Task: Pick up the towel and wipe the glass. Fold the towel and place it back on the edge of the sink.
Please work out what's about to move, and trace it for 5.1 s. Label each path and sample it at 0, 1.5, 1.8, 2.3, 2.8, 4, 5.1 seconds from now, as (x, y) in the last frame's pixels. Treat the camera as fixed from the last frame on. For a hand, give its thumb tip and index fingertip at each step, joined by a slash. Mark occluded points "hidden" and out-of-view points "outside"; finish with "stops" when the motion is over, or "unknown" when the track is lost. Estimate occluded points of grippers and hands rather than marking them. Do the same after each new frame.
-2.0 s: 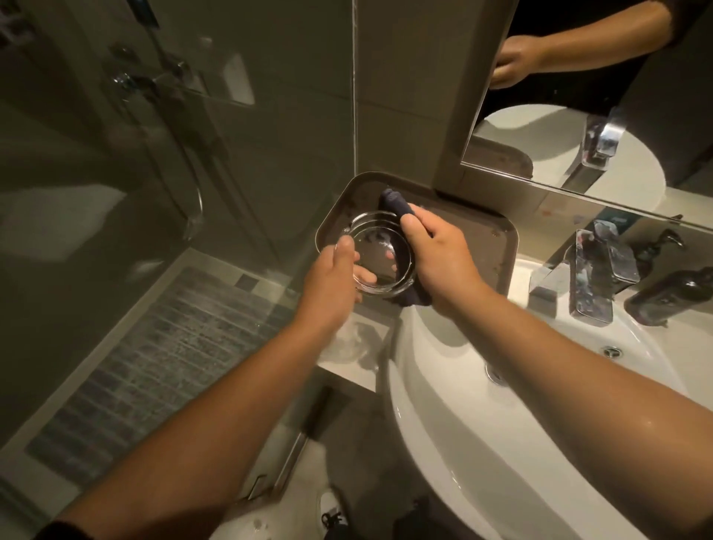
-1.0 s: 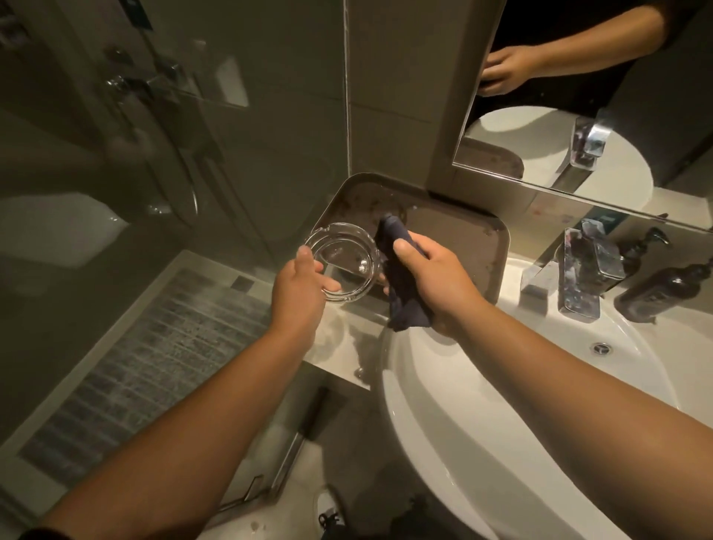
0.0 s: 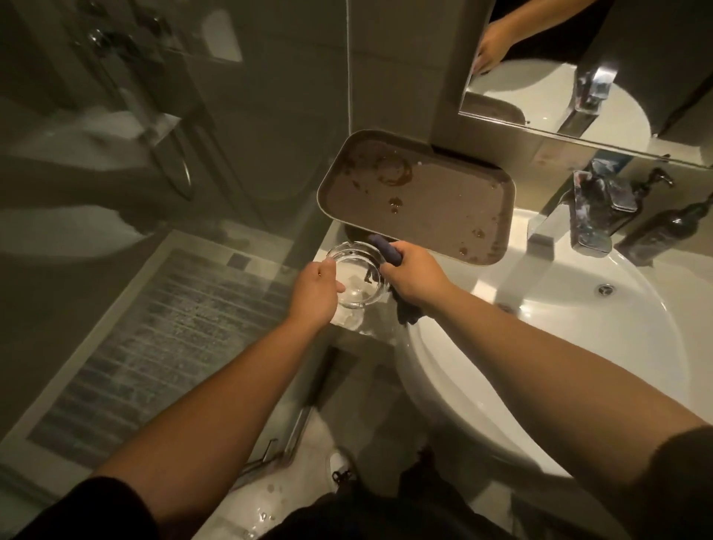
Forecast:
clear round glass dish: (356, 275) (337, 284) stops
dark blue towel: (398, 281) (389, 278) (434, 301) (586, 422) (639, 525) (522, 481) (509, 441)
left hand: (327, 258)/(338, 277) (309, 276)/(297, 273) (394, 278)/(392, 241) (551, 380)/(569, 379) outside (513, 436)/(512, 421) (478, 443)/(498, 425)
right hand: (384, 265)/(377, 260) (374, 267)/(377, 254) (418, 286)/(417, 281) (621, 399)/(581, 437) outside (593, 486)/(601, 484) (544, 474)/(544, 456)

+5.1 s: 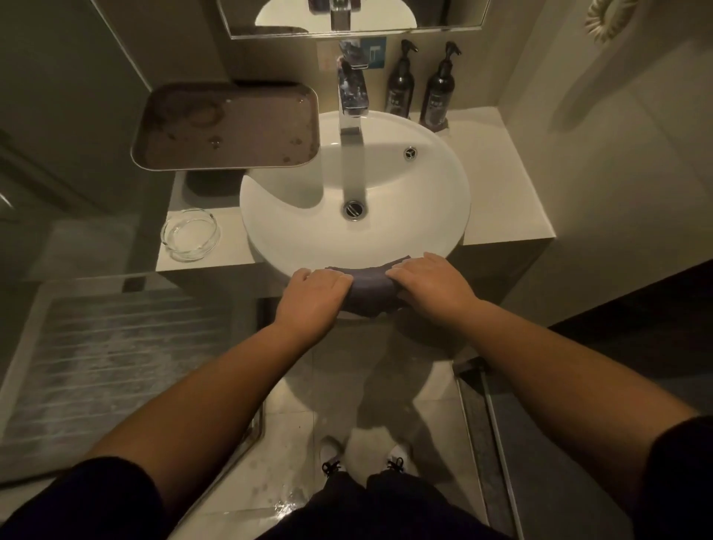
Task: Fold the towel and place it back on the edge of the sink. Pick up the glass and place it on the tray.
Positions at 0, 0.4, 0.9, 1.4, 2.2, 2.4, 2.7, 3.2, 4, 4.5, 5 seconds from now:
clear round glass dish: (191, 234) (191, 234) (191, 234) (191, 234) (189, 233) (188, 233) (176, 227) (155, 162) (195, 99) (194, 103) (199, 106)
left hand: (335, 293)/(347, 275) (350, 306)/(328, 258) (274, 296)/(224, 256) (191, 272)/(143, 241) (196, 255)/(160, 226) (197, 255)/(165, 226) (183, 247)/(150, 215) (164, 194)/(120, 149) (199, 122)/(168, 86) (196, 123)/(167, 90) (198, 124)/(171, 92)
right hand: (392, 295)/(389, 283) (379, 291)/(382, 249) (308, 285)/(307, 234) (210, 254)/(208, 211) (215, 249)/(196, 208) (213, 246)/(195, 206) (195, 243)/(182, 209) (177, 192)/(164, 135) (210, 122)/(204, 79) (209, 122)/(205, 86) (212, 124)/(211, 88)

